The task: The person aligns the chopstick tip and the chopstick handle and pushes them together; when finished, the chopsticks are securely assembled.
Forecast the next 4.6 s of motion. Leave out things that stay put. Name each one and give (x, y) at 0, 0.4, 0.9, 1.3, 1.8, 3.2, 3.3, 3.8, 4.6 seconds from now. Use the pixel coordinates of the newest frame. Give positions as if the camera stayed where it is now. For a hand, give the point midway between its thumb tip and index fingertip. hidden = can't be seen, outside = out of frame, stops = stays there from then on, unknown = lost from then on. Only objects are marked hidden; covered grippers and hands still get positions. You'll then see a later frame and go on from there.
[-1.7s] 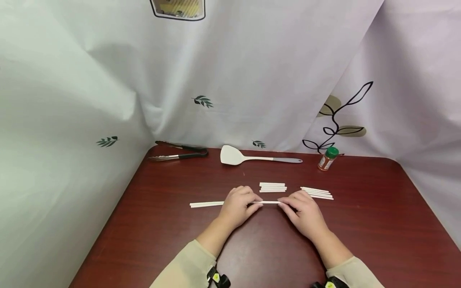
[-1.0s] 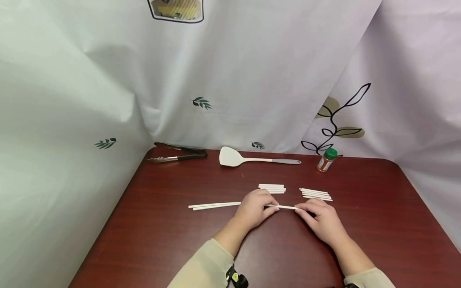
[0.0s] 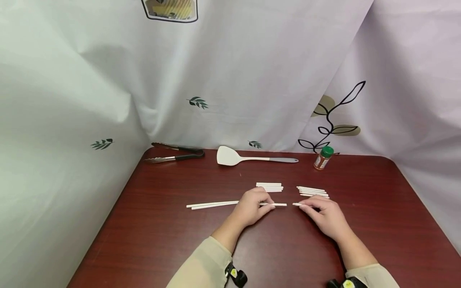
white chopstick handle: (273, 204) (275, 205) (269, 195) stops
white chopstick tip: (306, 206) (306, 203) (315, 196) stops
left hand: (273, 210) (275, 209) (269, 197) (269, 192) (271, 193) (274, 191) (273, 192) (266, 198) (228, 203)
right hand: (297, 209) (299, 205) (309, 199) (308, 200) (308, 199) (302, 192) (299, 191) (278, 195) (243, 203)

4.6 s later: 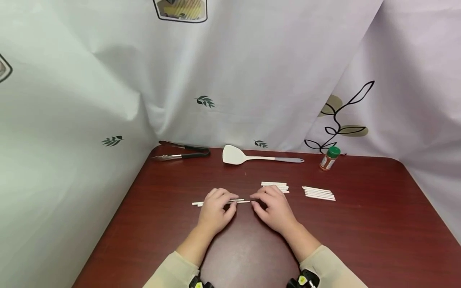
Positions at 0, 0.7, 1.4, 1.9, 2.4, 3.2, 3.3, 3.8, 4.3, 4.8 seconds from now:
white chopstick handle: (204, 202) (204, 202) (207, 203) (206, 202) (206, 202) (207, 199) (207, 199) (215, 199) (231, 197) (253, 198)
white chopstick tip: (232, 200) (232, 200) (231, 201) (232, 203) (231, 199) (234, 199) (235, 199) (243, 200) (258, 198) (280, 199)
left hand: (233, 201) (200, 201) (204, 204) (204, 204) (205, 202) (203, 202) (204, 202) (211, 202) (229, 199) (250, 201)
right hand: (248, 202) (228, 202) (228, 203) (229, 206) (230, 201) (233, 203) (234, 203) (242, 204) (257, 201) (279, 203)

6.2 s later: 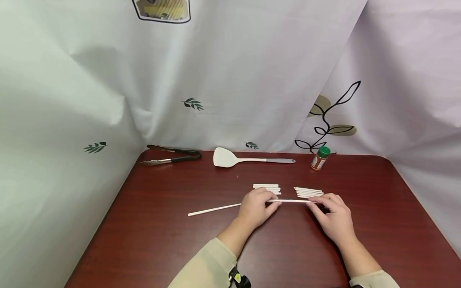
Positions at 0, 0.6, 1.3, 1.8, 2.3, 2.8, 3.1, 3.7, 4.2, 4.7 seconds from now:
white chopstick handle: (279, 200) (279, 200) (279, 202) (278, 205) (278, 207) (277, 204) (273, 198) (267, 195) stops
left hand: (277, 204) (278, 204) (278, 205) (277, 209) (276, 211) (273, 209) (271, 202) (265, 198) stops

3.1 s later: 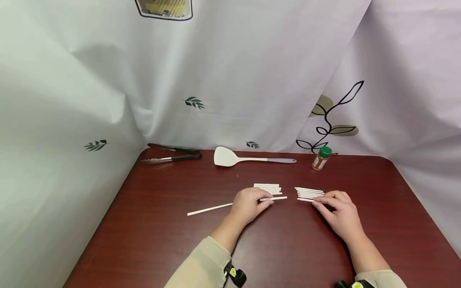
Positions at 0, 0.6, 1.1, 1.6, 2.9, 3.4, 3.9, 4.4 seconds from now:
white chopstick tip: (225, 206) (225, 206) (225, 206) (225, 206) (225, 206) (225, 206) (219, 211) (215, 211)
left hand: (271, 202) (265, 197) (265, 196) (265, 198) (222, 213) (189, 219) stops
right hand: (314, 205) (314, 203) (315, 203) (316, 200) (255, 208) (227, 210) (209, 215) (209, 213)

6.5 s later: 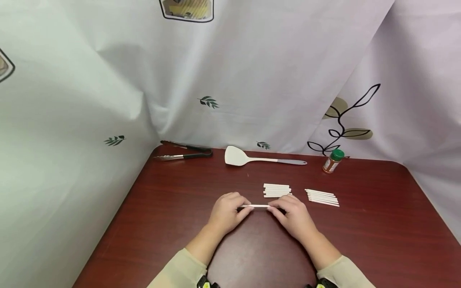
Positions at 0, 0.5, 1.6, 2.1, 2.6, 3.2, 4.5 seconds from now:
white chopstick handle: (251, 206) (271, 207) (280, 208) (279, 209) (278, 204) (276, 200) (277, 198)
white chopstick tip: (274, 206) (294, 209) (305, 213) (304, 212) (317, 211) (320, 204) (323, 203)
left hand: (249, 210) (270, 210) (282, 212) (279, 212) (273, 206) (272, 202) (274, 200)
right hand: (266, 210) (287, 212) (299, 217) (298, 215) (308, 212) (312, 206) (315, 204)

